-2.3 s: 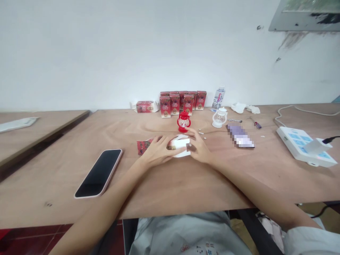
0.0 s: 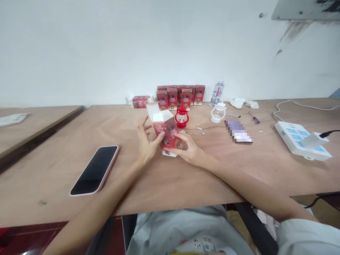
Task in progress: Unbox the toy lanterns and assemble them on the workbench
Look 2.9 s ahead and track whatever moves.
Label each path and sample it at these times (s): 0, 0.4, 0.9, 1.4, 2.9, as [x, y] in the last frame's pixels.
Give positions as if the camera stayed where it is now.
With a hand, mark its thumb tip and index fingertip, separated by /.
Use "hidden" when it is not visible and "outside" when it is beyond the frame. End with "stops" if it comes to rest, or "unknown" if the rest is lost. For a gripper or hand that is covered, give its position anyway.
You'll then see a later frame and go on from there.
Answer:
red lantern carton: [166, 132] [167, 136] [166, 139] [171, 139] [170, 138]
red toy lantern: [182, 118] [182, 118] [183, 114] [180, 105] [167, 132]
left hand: [163, 132]/[149, 117] [168, 138]/[157, 122] [167, 138]/[149, 125] [174, 143]/[158, 127] [173, 142]/[156, 124]
right hand: [176, 152]/[170, 149] [180, 137]/[174, 129] [180, 119]/[186, 102] [192, 93]/[183, 89] [170, 127]/[169, 129]

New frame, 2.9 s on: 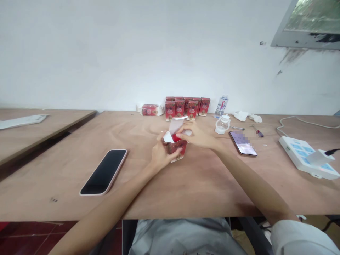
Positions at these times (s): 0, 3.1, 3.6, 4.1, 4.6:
red lantern carton: [176, 146] [201, 111] stops
white toy lantern: [223, 125] [221, 125] [181, 165] [175, 151] [178, 151]
left hand: [180, 149]/[166, 131] [192, 185]/[196, 182] [183, 162]/[187, 149] [178, 152]/[178, 144] [181, 155]/[177, 146]
right hand: [179, 135]/[178, 136] [220, 122]/[221, 114] [182, 143]/[176, 146] [209, 143]/[206, 143] [199, 141]/[199, 145]

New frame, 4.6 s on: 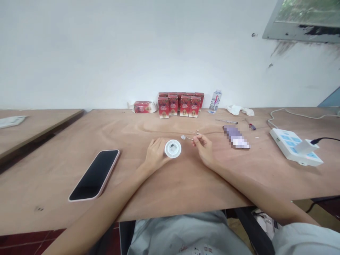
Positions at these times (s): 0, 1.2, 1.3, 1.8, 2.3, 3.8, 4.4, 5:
white toy lantern: [173, 149] [179, 150] [179, 150] [179, 150] [179, 150] [161, 136] [173, 144] [172, 143]
left hand: [176, 152]/[172, 144] [180, 154]/[176, 144] [181, 154]/[176, 142] [179, 151]/[176, 144] [178, 151]/[177, 144] [161, 139]/[159, 131] [175, 147]/[172, 138] [173, 146]/[170, 138]
right hand: [194, 138]/[194, 141] [183, 150]/[182, 153] [183, 150]/[182, 151] [184, 152]/[181, 152] [185, 151]/[182, 152] [167, 155]/[166, 154] [176, 144]/[174, 144] [184, 138]/[183, 137]

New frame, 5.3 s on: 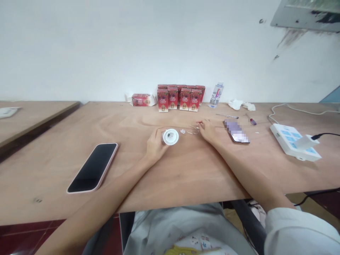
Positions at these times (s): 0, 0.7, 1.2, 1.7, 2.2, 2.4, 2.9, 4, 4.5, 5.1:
right hand: [199, 123]/[196, 124] [194, 124]/[193, 126] [198, 128]/[195, 128] [200, 123]/[198, 125] [198, 124]/[197, 126] [199, 122]/[197, 124] [197, 120]/[197, 121] [176, 134]/[172, 135] [171, 136]/[176, 131] [184, 134]/[180, 130]

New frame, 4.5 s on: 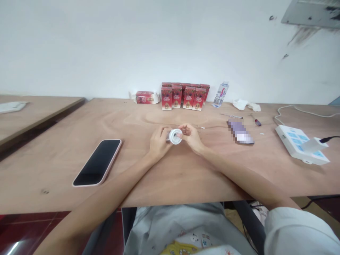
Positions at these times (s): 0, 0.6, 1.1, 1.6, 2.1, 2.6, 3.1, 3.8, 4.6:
small white battery cover: hidden [186, 130] [186, 134] [179, 138] [177, 138] [177, 139] stops
right hand: [174, 134]/[179, 129] [187, 133]/[183, 129] [187, 134]/[186, 135] [183, 141]/[179, 144] [177, 146]/[173, 143] [180, 143]/[177, 144] [181, 140]/[180, 142] [183, 139]/[180, 139] [182, 140]/[182, 145]

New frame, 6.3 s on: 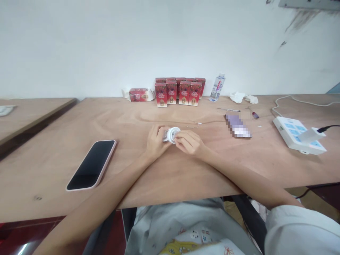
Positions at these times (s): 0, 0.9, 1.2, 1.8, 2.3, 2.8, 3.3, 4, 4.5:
right hand: [177, 140]/[177, 145] [177, 141]/[176, 145] [176, 142]/[175, 145] [177, 144]/[173, 145] [178, 145]/[172, 146] [177, 142]/[174, 142] [176, 139]/[176, 131] [174, 138]/[173, 136] [176, 142]/[171, 138]

